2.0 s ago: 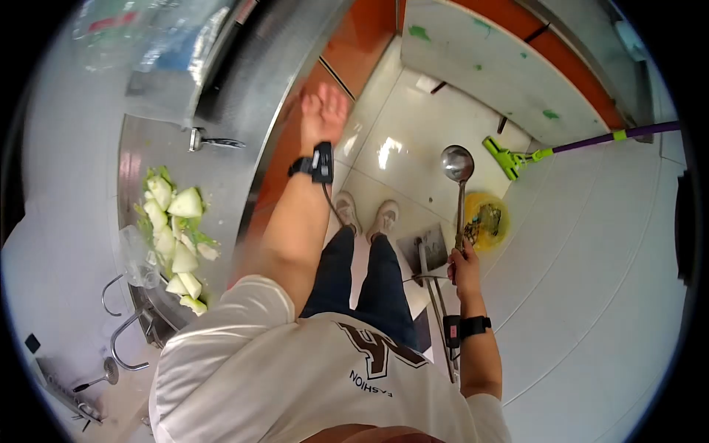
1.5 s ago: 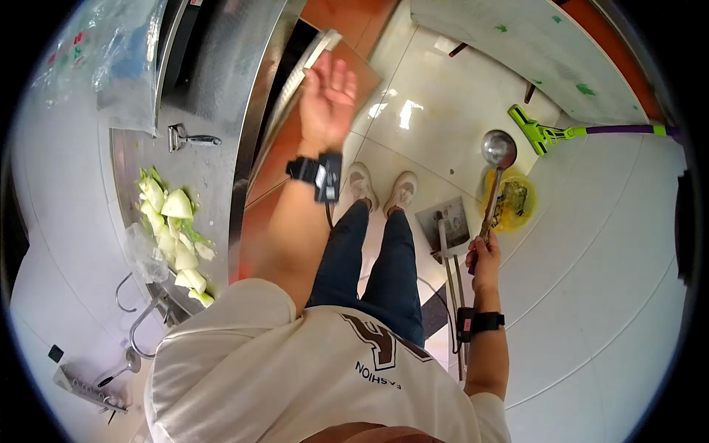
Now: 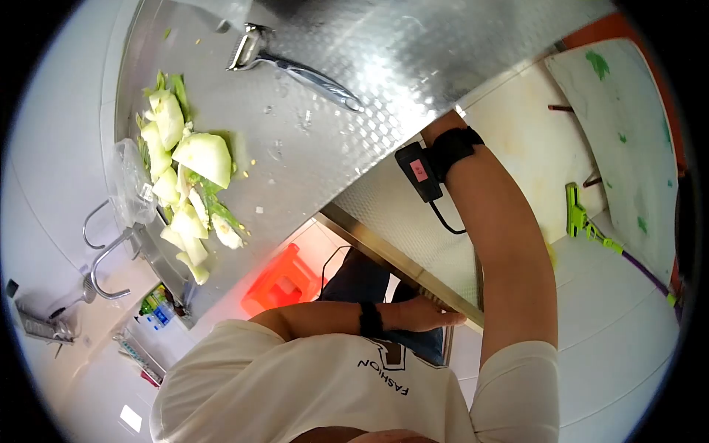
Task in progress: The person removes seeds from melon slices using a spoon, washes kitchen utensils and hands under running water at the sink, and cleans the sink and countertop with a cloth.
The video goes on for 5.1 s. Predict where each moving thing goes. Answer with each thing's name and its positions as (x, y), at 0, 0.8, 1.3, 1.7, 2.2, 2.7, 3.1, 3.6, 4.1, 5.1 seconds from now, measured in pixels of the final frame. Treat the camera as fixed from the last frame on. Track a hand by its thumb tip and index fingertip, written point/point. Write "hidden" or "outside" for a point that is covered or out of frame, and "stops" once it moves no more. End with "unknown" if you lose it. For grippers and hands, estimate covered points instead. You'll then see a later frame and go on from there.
orange cabinet door: (404, 249) (452, 204) (444, 110) (424, 87) (434, 102) (430, 69) (423, 96) (423, 96) (423, 96) hidden
left hand: (461, 320)/(464, 315) (523, 265)/(526, 259) (532, 102)/(538, 87) (500, 50)/(490, 40) (527, 134)/(525, 101) (481, 90)/(463, 93) (502, 184)/(488, 160) (291, 319)/(312, 285) (188, 363)/(189, 349) (171, 336)/(176, 333)
right hand: (396, 89)/(397, 76) (606, 269)/(611, 248) (504, 381)/(518, 365) (492, 391)/(505, 376) (501, 382)/(510, 367) (506, 386)/(514, 370) (499, 387)/(506, 372) (530, 387)/(537, 368) (329, 419)/(337, 401) (152, 338)/(155, 330)

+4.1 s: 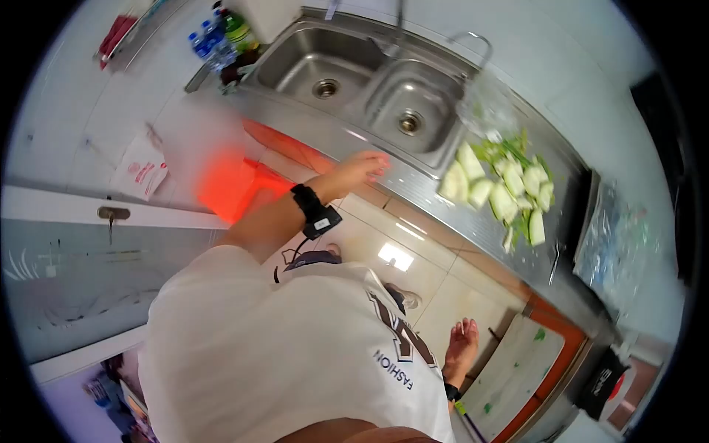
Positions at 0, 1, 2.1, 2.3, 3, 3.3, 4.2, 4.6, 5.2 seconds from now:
dark brown cloth: (235, 71) (235, 71) (328, 46) (338, 45) (345, 50) stops
light green cloth: hidden (227, 76) (317, 62) (326, 57) (337, 65) stops
left hand: (382, 163)/(387, 162) (219, 62)/(212, 68) (319, 27)/(327, 32) (337, 25)/(343, 31) (342, 32)/(347, 37) (339, 35)/(344, 40) (341, 38)/(346, 41) (344, 35)/(349, 39) (341, 31)/(347, 35)
right hand: (474, 328)/(473, 322) (394, 100)/(392, 104) (369, 47)/(378, 45) (367, 41)/(376, 35) (375, 41)/(377, 41) (378, 40)/(379, 40) (374, 43)/(374, 43) (375, 43)/(377, 42) (361, 41)/(349, 47)

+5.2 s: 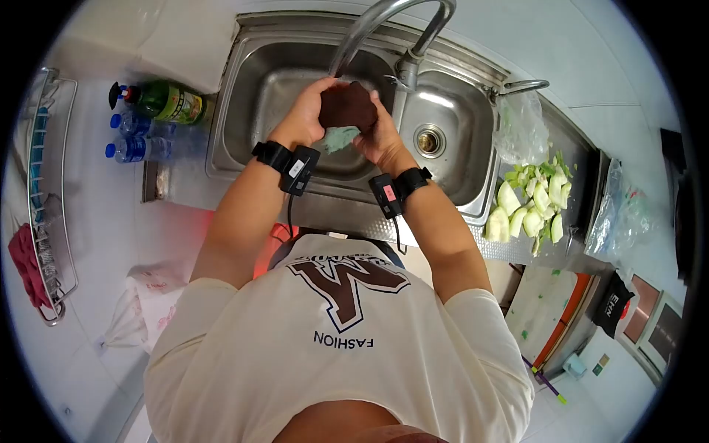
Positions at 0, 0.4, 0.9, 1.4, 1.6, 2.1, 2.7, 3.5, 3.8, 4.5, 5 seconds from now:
light green cloth: (340, 137) (342, 140) (343, 138) (345, 134) (344, 135) (344, 135) (340, 133) (327, 86) (316, 81) (335, 82) (340, 91)
left hand: (334, 79)/(346, 84) (332, 94)/(343, 91) (339, 88)/(353, 87) (337, 83)/(350, 85) (337, 86)/(350, 88) (338, 84)/(350, 84) (338, 80)/(350, 83) (335, 88)/(335, 79) (335, 82)/(328, 79) (340, 77)/(336, 65) (335, 78)/(331, 77)
right hand: (374, 92)/(351, 97) (369, 78)/(355, 79) (381, 67)/(376, 80) (380, 72)/(374, 85) (382, 69)/(376, 84) (382, 70)/(376, 83) (374, 75)/(365, 90) (355, 67)/(336, 73) (346, 75)/(327, 82) (351, 83)/(330, 86) (351, 84)/(335, 82)

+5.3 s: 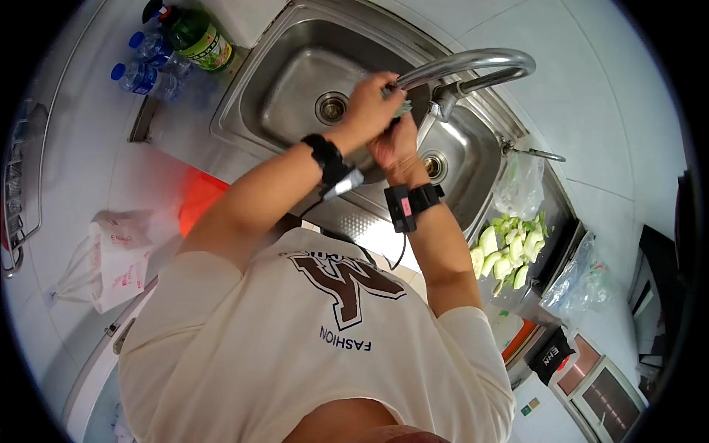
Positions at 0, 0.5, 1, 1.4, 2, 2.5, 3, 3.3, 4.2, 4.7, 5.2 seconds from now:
dark brown cloth: (391, 120) (383, 125) (393, 110) (390, 117) (406, 124) (397, 108) (381, 115) (383, 117) (390, 121) (401, 139) (379, 185)
light green cloth: (399, 104) (393, 108) (378, 128) (385, 124) (394, 117) (399, 97) (378, 79) (378, 83) (379, 94) (360, 99) (387, 111)
left hand: (400, 94)/(394, 83) (394, 91)/(387, 71) (383, 94)/(382, 81) (387, 93)/(381, 75) (400, 119)/(398, 101) (404, 106)/(400, 87) (391, 85)/(386, 65) (407, 115)/(410, 98) (382, 101)/(378, 87) (349, 88)/(352, 77) (381, 84)/(395, 83)
right hand: (395, 103)/(383, 95) (404, 99)/(382, 94) (413, 92)/(392, 89) (403, 96)/(386, 87) (418, 95)/(396, 91) (409, 96)/(388, 89) (403, 92)/(378, 87) (408, 92)/(391, 85) (400, 93)/(382, 94) (417, 154)/(412, 130) (387, 220)/(385, 196)

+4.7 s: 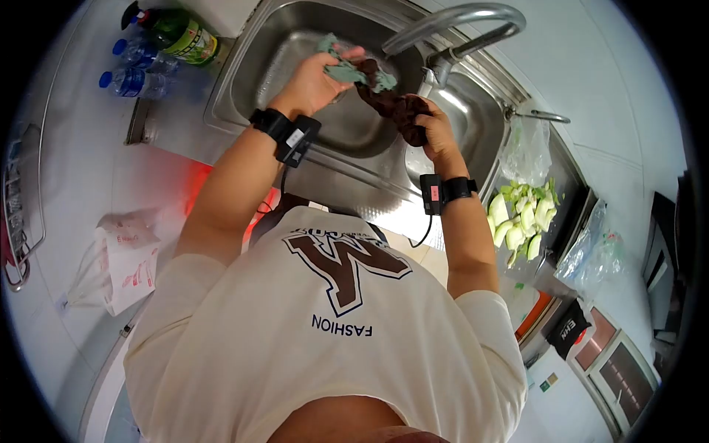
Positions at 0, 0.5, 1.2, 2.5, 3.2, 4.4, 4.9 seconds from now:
dark brown cloth: (399, 110) (383, 158) (382, 165) stops
light green cloth: (349, 70) (378, 80) (387, 76) (371, 70) (399, 84) (399, 84) (412, 85)
left hand: (336, 60)/(339, 49) (368, 53)/(384, 51) (398, 69)/(397, 63) (372, 71)/(370, 49) (377, 101)/(387, 91) (395, 78)/(403, 70) (413, 88)/(417, 72)
right hand: (415, 121)/(407, 97) (391, 191)/(386, 166) (392, 81)/(392, 74) (403, 62)/(389, 55) (413, 73)/(389, 67) (419, 64)/(392, 58) (431, 62)/(393, 54)

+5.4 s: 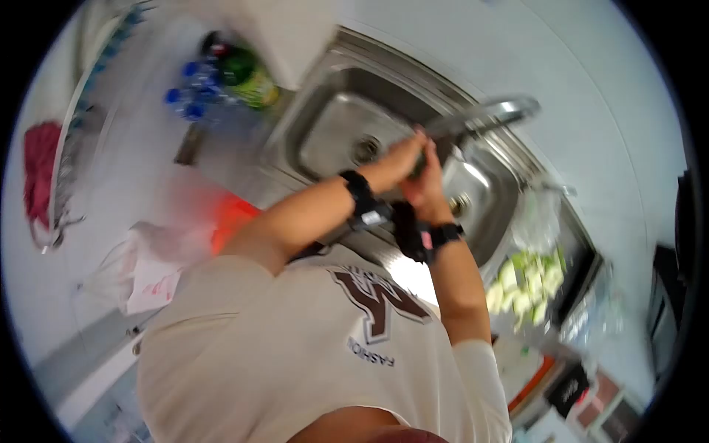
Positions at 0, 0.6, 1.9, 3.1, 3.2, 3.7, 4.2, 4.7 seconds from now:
light green cloth: (420, 164) (430, 187) (433, 182) (410, 167) (424, 161) (439, 167) (434, 162) (429, 157)
left hand: (419, 131)/(422, 141) (297, 97)/(303, 100) (206, 34)/(215, 40) (420, 140)/(420, 134) (427, 160)/(428, 144) (436, 167)/(438, 148) (419, 140)/(415, 124) (426, 158)/(429, 139)
right hand: (430, 143)/(409, 135) (443, 171)/(434, 169) (447, 167)/(436, 165) (422, 147)/(409, 133) (438, 145)/(423, 136) (441, 143)/(425, 135) (421, 148)/(404, 138) (436, 138)/(416, 132)

